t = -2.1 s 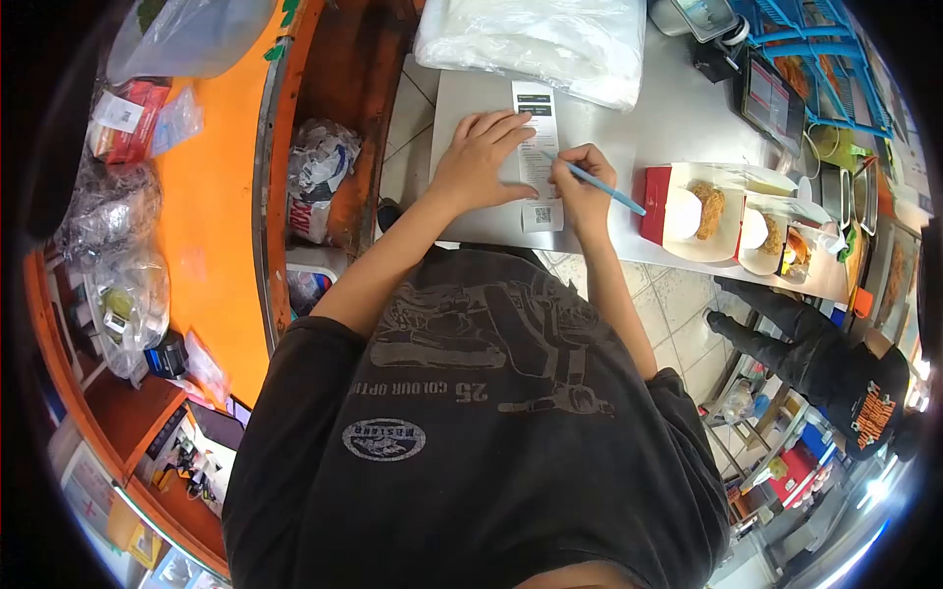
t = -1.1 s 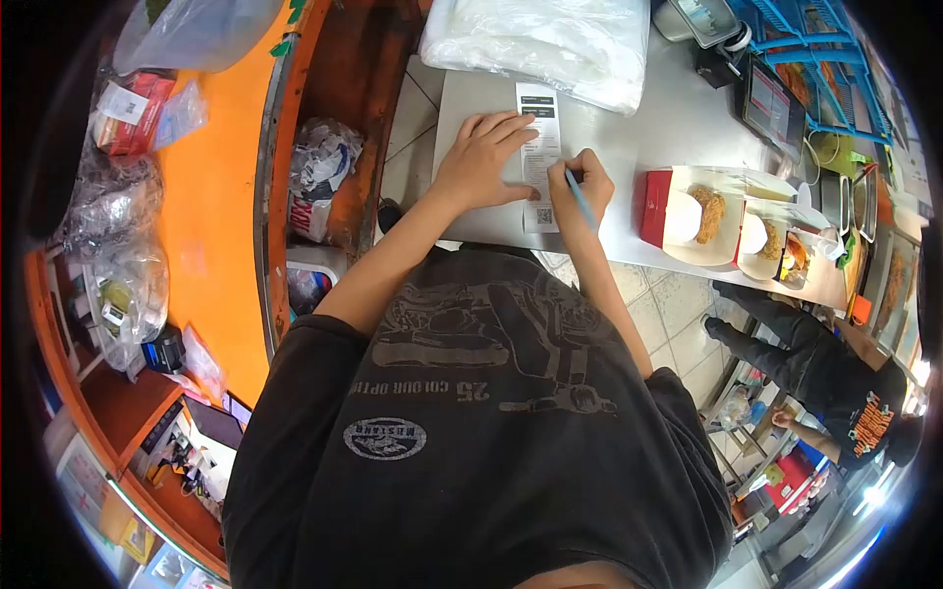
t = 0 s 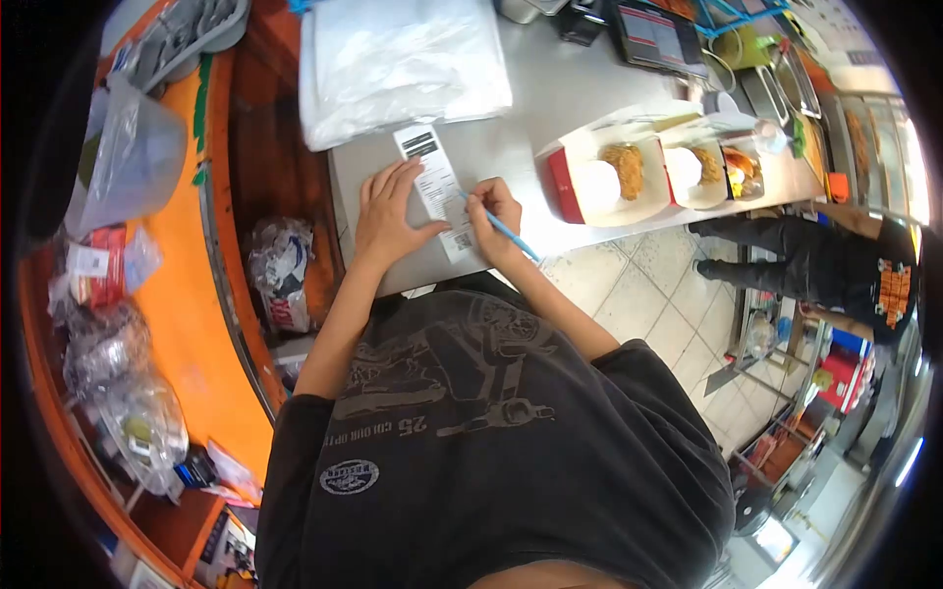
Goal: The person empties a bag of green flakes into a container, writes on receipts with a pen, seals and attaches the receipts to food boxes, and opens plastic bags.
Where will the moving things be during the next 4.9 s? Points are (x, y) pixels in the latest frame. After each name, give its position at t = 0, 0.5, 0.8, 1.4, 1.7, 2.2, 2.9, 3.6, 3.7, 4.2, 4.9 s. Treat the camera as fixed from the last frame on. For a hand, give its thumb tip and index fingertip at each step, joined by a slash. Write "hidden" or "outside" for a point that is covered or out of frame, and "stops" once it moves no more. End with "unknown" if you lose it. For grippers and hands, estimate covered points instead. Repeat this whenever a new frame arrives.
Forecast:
blue pen: (507, 233) (514, 226) (489, 215) (497, 220) (496, 228) (495, 233) (459, 171) (471, 194) stops
white paper receipt: (436, 188) (436, 188) (436, 188) (436, 188) (436, 188) (436, 188) (419, 201) (417, 192) stops
red and white chicken meal box: (607, 175) (607, 175) (607, 175) (607, 175) (607, 175) (607, 175) (607, 175) (588, 172) (567, 168) (567, 158) (553, 160)
left hand: (444, 225)/(422, 170) (442, 226)/(421, 178) (444, 229)/(420, 178) (443, 232)/(420, 179) (442, 232)/(419, 179) (441, 232)/(420, 179) (447, 233)/(412, 168) (542, 188)/(518, 186) (506, 178)/(484, 183) (551, 61)/(558, 52) (469, 117)/(464, 59)
right hand: (471, 197)/(475, 198) (473, 195)/(472, 195) (450, 200)/(458, 203) (450, 208)/(462, 214) (456, 207)/(466, 214) (451, 217)/(462, 225) (456, 194)/(466, 189) (613, 214)/(636, 212) (598, 214)/(617, 214) (651, 116)/(655, 89) (652, 137)/(659, 106)

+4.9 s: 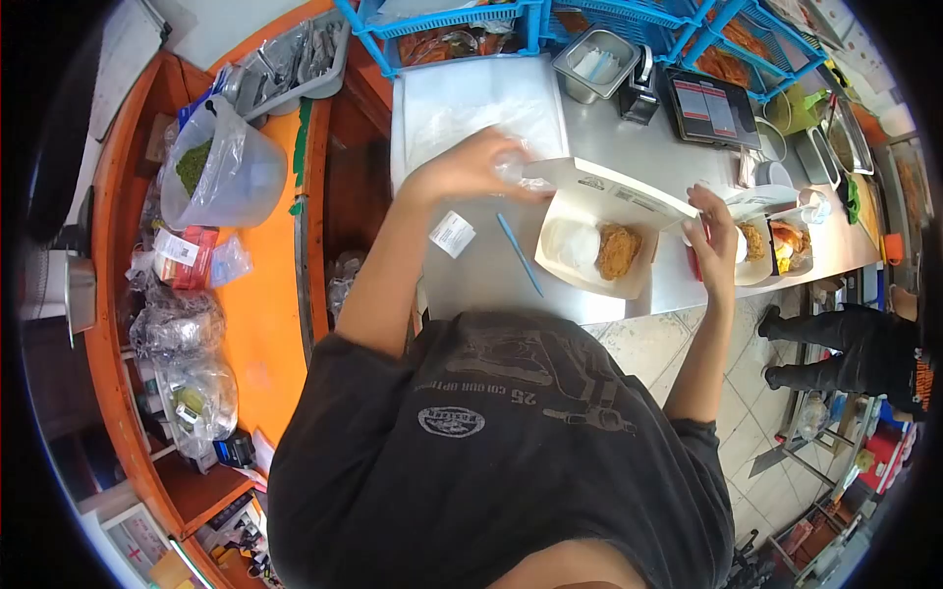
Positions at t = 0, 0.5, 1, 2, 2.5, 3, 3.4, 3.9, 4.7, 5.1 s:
white paper receipt: (452, 234) (568, 106) (600, 120) stops
red and white chicken meal box: (598, 240) (607, 238) (601, 251) (619, 251) (616, 245) (623, 235) (603, 226) (594, 223) (603, 237) (593, 239)
left hand: (525, 202)/(526, 148) (591, 122)/(571, 51) (566, 234)/(537, 217) (555, 269)/(569, 251) (555, 274)/(564, 252) (591, 278)/(598, 268) (595, 270)/(596, 263) (592, 274)/(595, 264) (594, 274)/(613, 260) (591, 282)/(608, 268)
right hand: (685, 220)/(694, 190) (677, 229)/(685, 211) (634, 268)/(673, 251) (628, 292)/(639, 265) (627, 293)/(638, 284) (635, 275)/(645, 274) (661, 103)/(665, 103) (644, 108)/(645, 118) (611, 277)/(665, 270) (603, 278)/(607, 251)

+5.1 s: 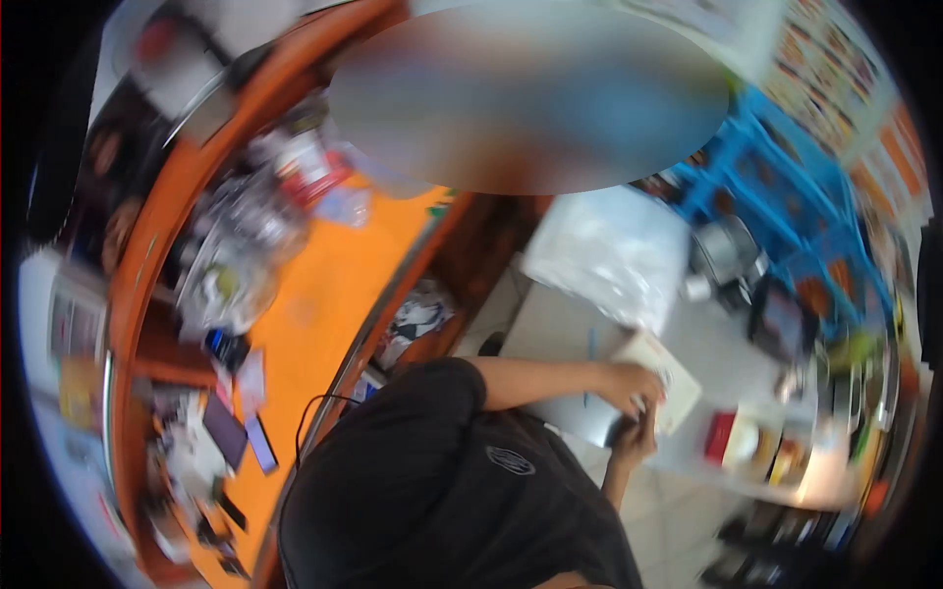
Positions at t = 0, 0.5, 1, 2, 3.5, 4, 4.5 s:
clear plastic tub of green flakes: (401, 139) (401, 139) (401, 139) (402, 128) (456, 145) (419, 131) (410, 129)
food box in clear plastic bag: hidden hidden hidden (341, 120) (344, 111) (333, 87) (259, 196)
left hand: (632, 414)/(650, 411) (625, 373)/(623, 339) (391, 259)/(400, 257) (357, 166)/(364, 162) (368, 119)/(356, 118) (330, 107)/(327, 99) (251, 197)/(248, 191)
right hand: (640, 417)/(655, 398) (676, 419)/(697, 414) (463, 275)/(469, 262) (483, 168)/(484, 171) (498, 185)/(497, 190) (464, 195)/(462, 196) (362, 205)/(354, 226)

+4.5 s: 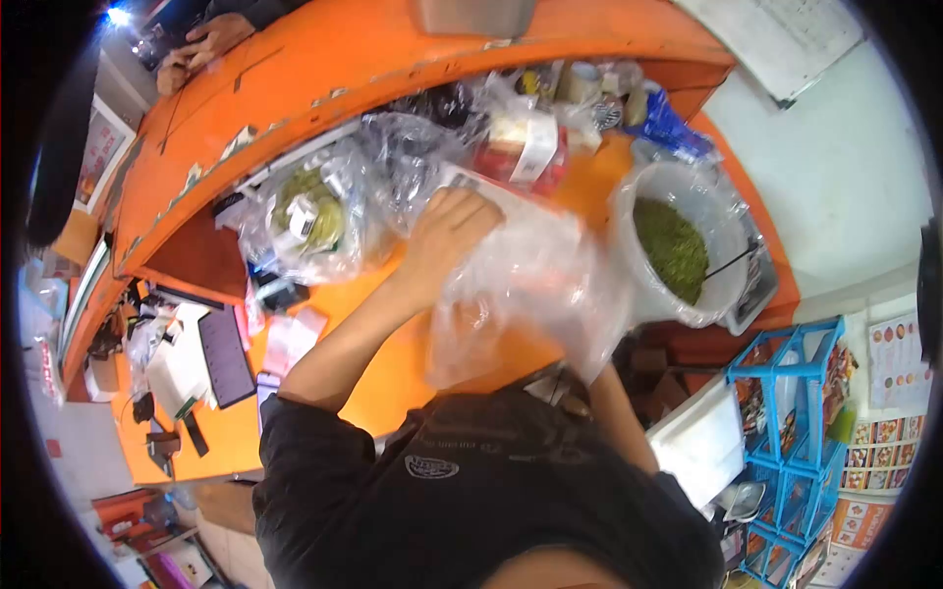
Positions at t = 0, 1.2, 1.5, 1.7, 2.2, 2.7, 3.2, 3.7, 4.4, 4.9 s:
food box in clear plastic bag: (519, 265) (463, 358) (217, 248) (181, 116) (229, 56) (195, 71) stops
left hand: (492, 237)/(494, 223) (442, 367)/(440, 358) (221, 217)/(194, 201) (186, 91)/(161, 88) (238, 43)/(195, 43) (543, 429)/(529, 426) (587, 426)/(600, 397) (619, 463)/(629, 442) (625, 560)/(666, 550) (650, 562)/(669, 550)
right hand: (577, 299)/(547, 305) (496, 317)/(486, 306) (521, 308)/(505, 311) (503, 321)/(492, 323) (488, 364)/(484, 359) (532, 393)/(527, 376) (580, 424)/(604, 391) (676, 525)/(668, 518) (710, 543)/(709, 542) outside

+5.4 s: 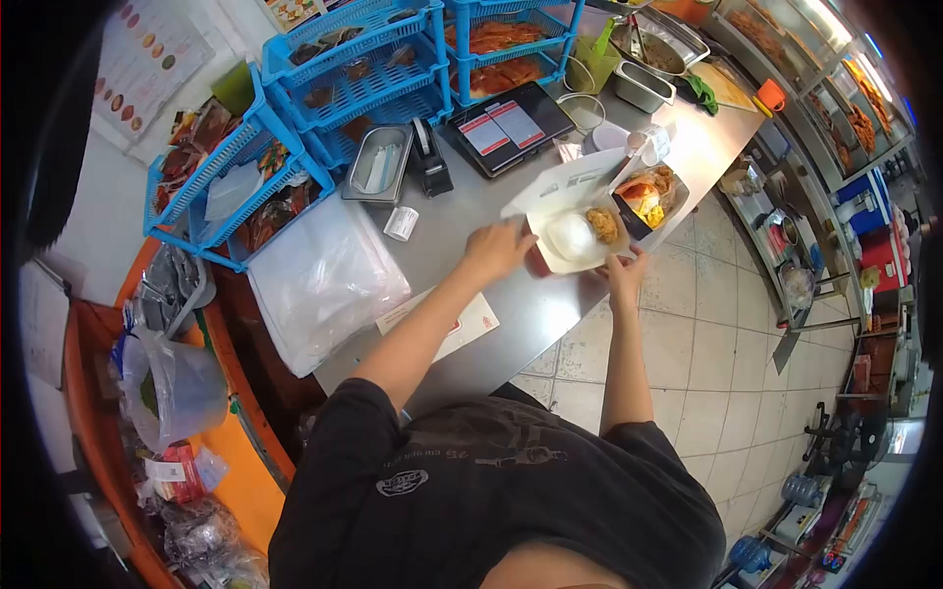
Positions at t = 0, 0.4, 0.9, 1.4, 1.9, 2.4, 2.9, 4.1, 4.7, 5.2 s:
red and white chicken meal box: (575, 228) (549, 210) (443, 285) (435, 309) (429, 310) (441, 319) (442, 321) (429, 324) (426, 321) hidden
left hand: (535, 239)/(518, 224) (503, 211)/(498, 204) (367, 323)/(371, 313) (340, 269)/(338, 261) (337, 280)/(336, 279) (385, 352)/(356, 336) (380, 344)/(387, 348) (403, 379)/(393, 353) (440, 360)/(434, 360) unknown
right hand: (612, 252)/(615, 248) (596, 225)/(590, 223) (504, 287)/(495, 290) (448, 224)/(437, 207) (439, 232)/(422, 228) (468, 305)/(475, 264) (462, 301)/(476, 292) (487, 338)/(468, 304) (463, 207)/(468, 217) (431, 159)/(432, 169)

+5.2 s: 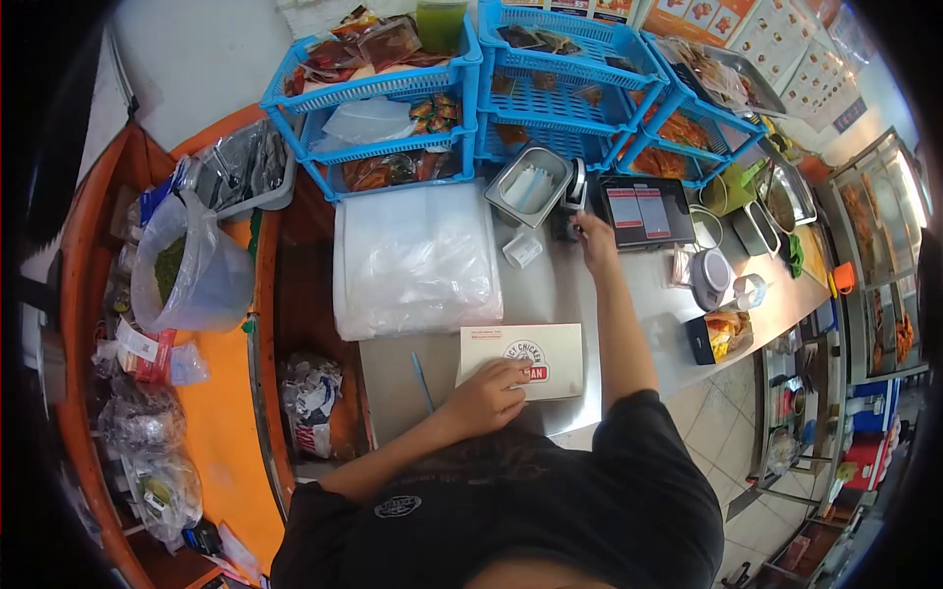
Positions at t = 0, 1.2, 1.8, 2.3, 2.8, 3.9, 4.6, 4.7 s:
white paper receipt: (522, 249) (522, 249) (522, 246) (526, 297) (490, 322) (512, 307) (485, 306) (491, 312)
right hand: (579, 208)/(573, 216) (534, 403)/(575, 368) (608, 358)/(614, 364) (557, 301)/(558, 291) (587, 203)/(584, 208) (550, 243)/(559, 213) (573, 228)/(578, 230) (575, 238)/(581, 243)

